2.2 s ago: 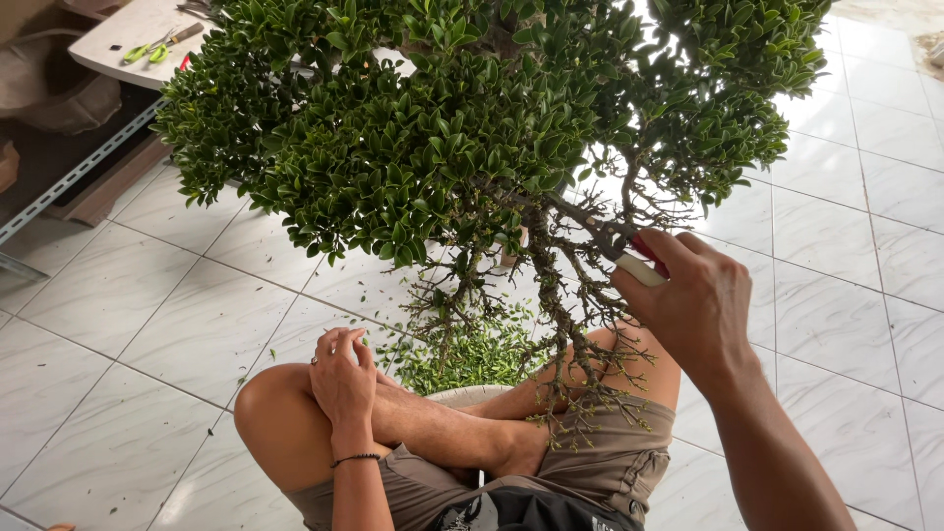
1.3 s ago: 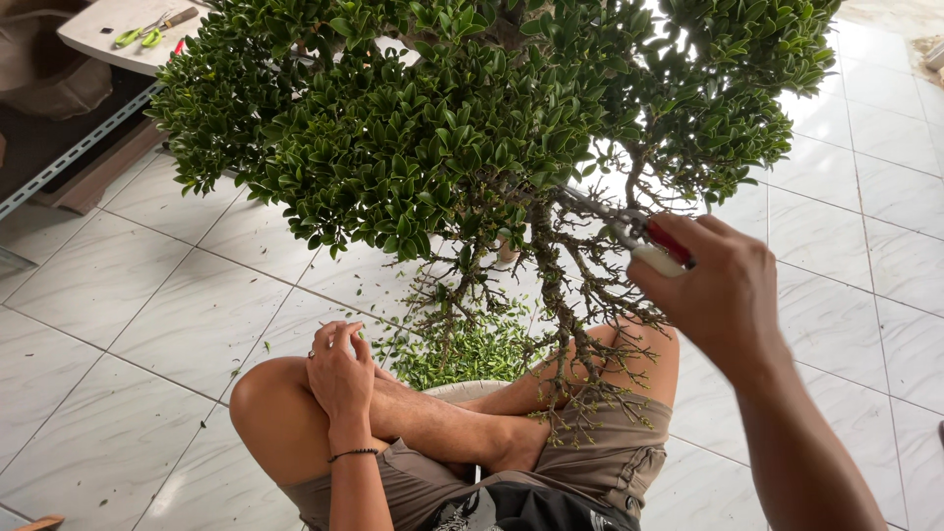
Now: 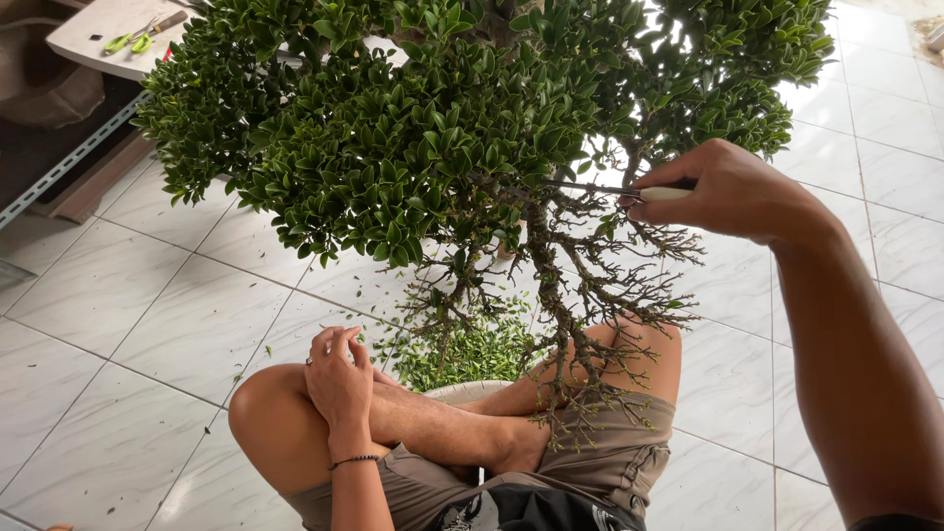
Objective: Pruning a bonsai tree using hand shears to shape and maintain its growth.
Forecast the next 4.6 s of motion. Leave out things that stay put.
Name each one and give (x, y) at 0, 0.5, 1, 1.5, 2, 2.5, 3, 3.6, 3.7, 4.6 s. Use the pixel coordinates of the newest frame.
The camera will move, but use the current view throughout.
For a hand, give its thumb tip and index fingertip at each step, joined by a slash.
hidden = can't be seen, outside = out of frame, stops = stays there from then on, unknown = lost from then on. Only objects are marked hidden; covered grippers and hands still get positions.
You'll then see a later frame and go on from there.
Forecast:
pruning shears with red and white handles: (631, 193) (631, 190) (589, 272) (568, 271) (563, 272) (558, 266) (561, 266) (558, 273) (555, 273) (577, 261)
right hand: (630, 214)/(631, 206) (631, 213)/(650, 215) (586, 287)/(580, 319) (563, 275)/(562, 309) (564, 280)/(553, 311) (556, 276)/(549, 308) (559, 275)/(545, 307) (555, 285)/(541, 316) (552, 283)/(540, 315) (577, 271)/(579, 321)

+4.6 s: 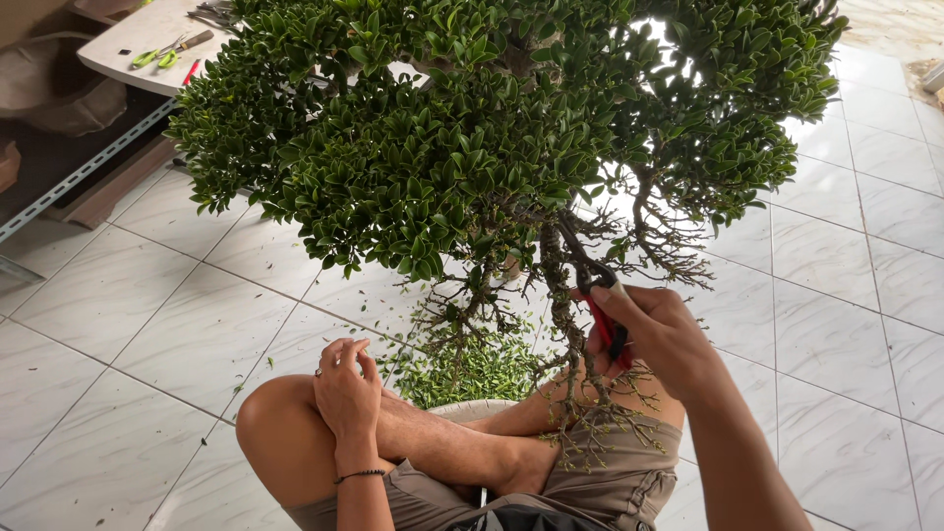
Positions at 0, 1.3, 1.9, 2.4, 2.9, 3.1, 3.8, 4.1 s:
pruning shears with red and white handles: (594, 282) (616, 258) (592, 270) (590, 267) (603, 254) (599, 252) (619, 248) (611, 237)
right hand: (595, 291)/(595, 340) (624, 282)/(623, 242) (592, 282)/(589, 262) (591, 281)/(589, 264) (606, 272)/(628, 227) (600, 269)/(624, 225) (625, 264)/(637, 220) (616, 250)/(631, 204)

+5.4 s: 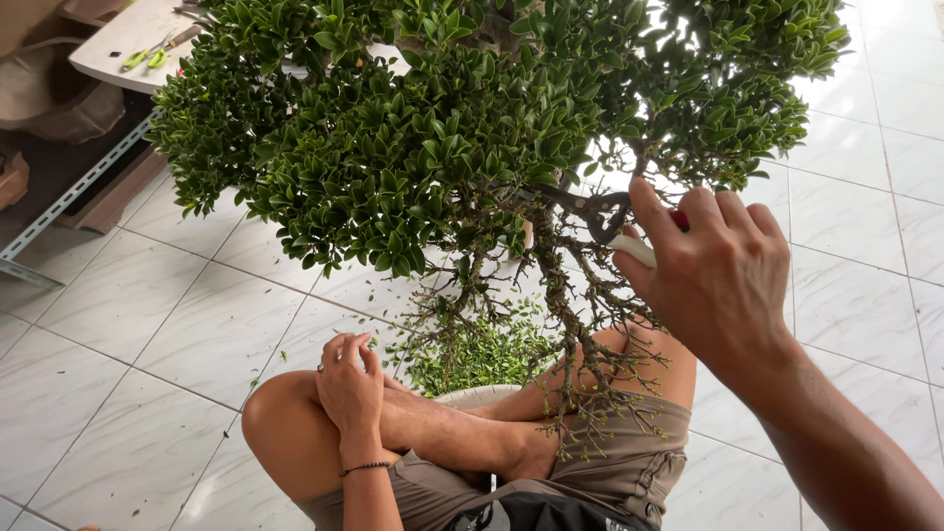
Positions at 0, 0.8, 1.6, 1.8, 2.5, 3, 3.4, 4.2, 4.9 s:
pruning shears with red and white handles: (609, 220) (598, 215) (606, 223) (609, 226) (616, 226) (610, 217) (630, 202) (611, 173) (604, 167)
right hand: (622, 237)/(640, 185) (600, 228)/(629, 176) (616, 247)/(624, 196) (621, 249)/(628, 203) (625, 253)/(625, 209) (613, 238)/(615, 208) (641, 225)/(634, 179) (626, 186)/(626, 150) (616, 191)/(616, 142)

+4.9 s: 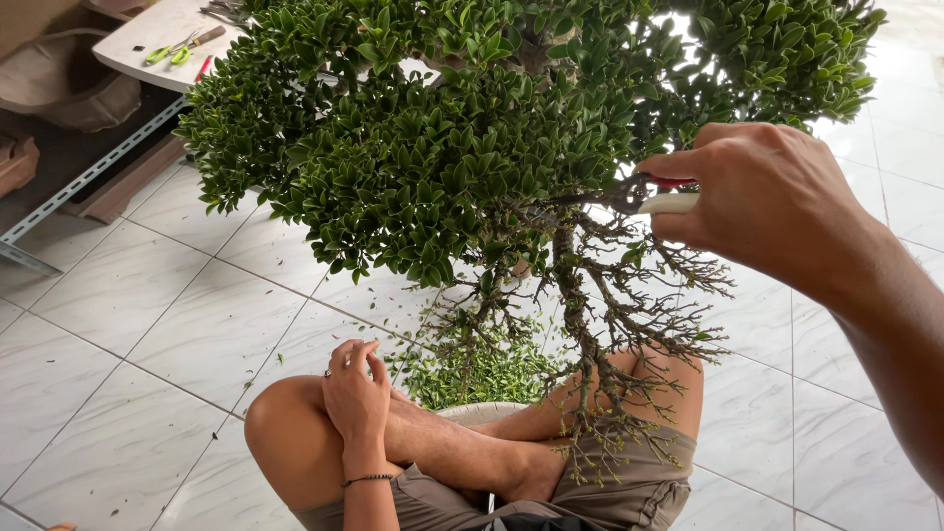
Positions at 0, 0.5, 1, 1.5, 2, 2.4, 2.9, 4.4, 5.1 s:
pruning shears with red and white handles: (633, 195) (634, 193) (641, 203) (630, 201) (640, 198) (651, 208) (643, 236) (604, 228) (601, 234)
left hand: (368, 357)/(376, 346) (368, 357)/(375, 346) (367, 357)/(376, 346) (368, 358)/(376, 347) (369, 356)/(377, 346) (358, 353)/(360, 337) (478, 231)/(489, 217) (505, 201)/(510, 209) (501, 198)/(513, 206)
right hand: (644, 218)/(645, 172) (649, 210)/(645, 170) (658, 218)/(653, 176) (653, 203)/(644, 177) (663, 210)/(656, 168) (681, 218)/(670, 181) (667, 256)/(659, 213) (612, 251)/(613, 207) (611, 258)/(603, 224)

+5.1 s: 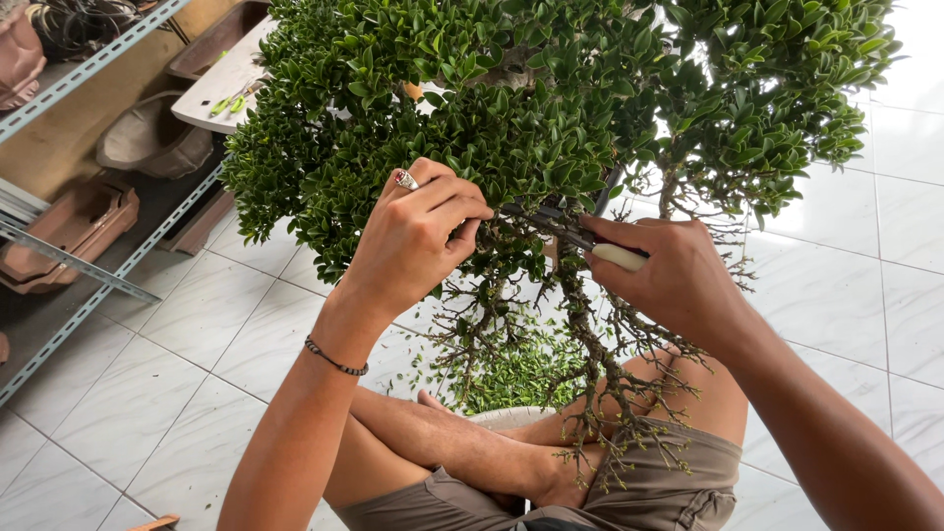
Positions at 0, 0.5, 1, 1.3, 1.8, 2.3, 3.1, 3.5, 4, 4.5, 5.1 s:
left hand: (474, 213)/(484, 220) (471, 214)/(481, 221) (472, 212)/(482, 219) (474, 214)/(484, 222) (474, 210)/(484, 218) (477, 212)/(486, 220) (480, 213)/(489, 221) (479, 213)/(489, 218) (478, 214)/(486, 216) (491, 199)/(498, 194) (487, 195)/(493, 193)
right hand: (593, 262)/(586, 228) (589, 259)/(583, 239) (592, 264)/(590, 255) (592, 261)/(589, 245) (599, 271)/(589, 242) (591, 263)/(584, 246) (594, 258)/(585, 238) (603, 261)/(637, 303) (585, 262)/(635, 297) (607, 253)/(601, 245) (601, 252)/(596, 219)

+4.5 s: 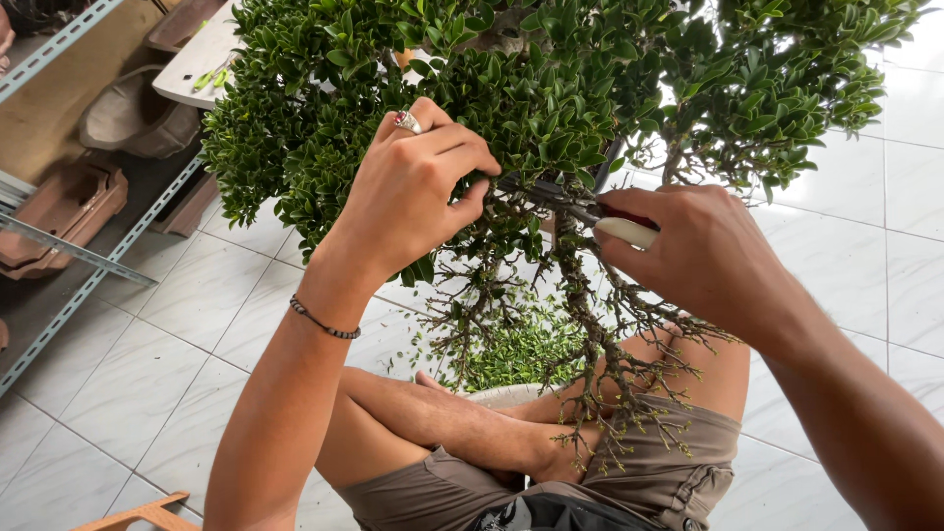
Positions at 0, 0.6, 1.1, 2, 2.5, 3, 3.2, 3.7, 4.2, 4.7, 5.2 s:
pruning shears with red and white handles: (587, 211) (582, 209) (581, 208) (580, 209) (584, 214) (587, 211) (584, 208) (585, 206) (583, 194) (594, 188) (570, 206)
left hand: (483, 179)/(490, 173) (477, 174)/(484, 172) (481, 167)/(489, 165) (483, 167)/(491, 165) (487, 168)/(496, 168) (489, 167)/(496, 167) (492, 169)/(500, 171) (491, 169)/(500, 171) (492, 167)/(498, 167) (477, 155)/(483, 151) (457, 176)/(461, 177)
right hand: (607, 234)/(600, 225) (600, 233)/(595, 197) (605, 234)/(595, 196) (597, 236)/(594, 197) (603, 233)/(592, 200) (603, 235)/(596, 177) (596, 230)/(588, 188) (602, 222)/(629, 248) (590, 219)/(597, 159) (620, 207)/(607, 153) (579, 224)/(585, 160)

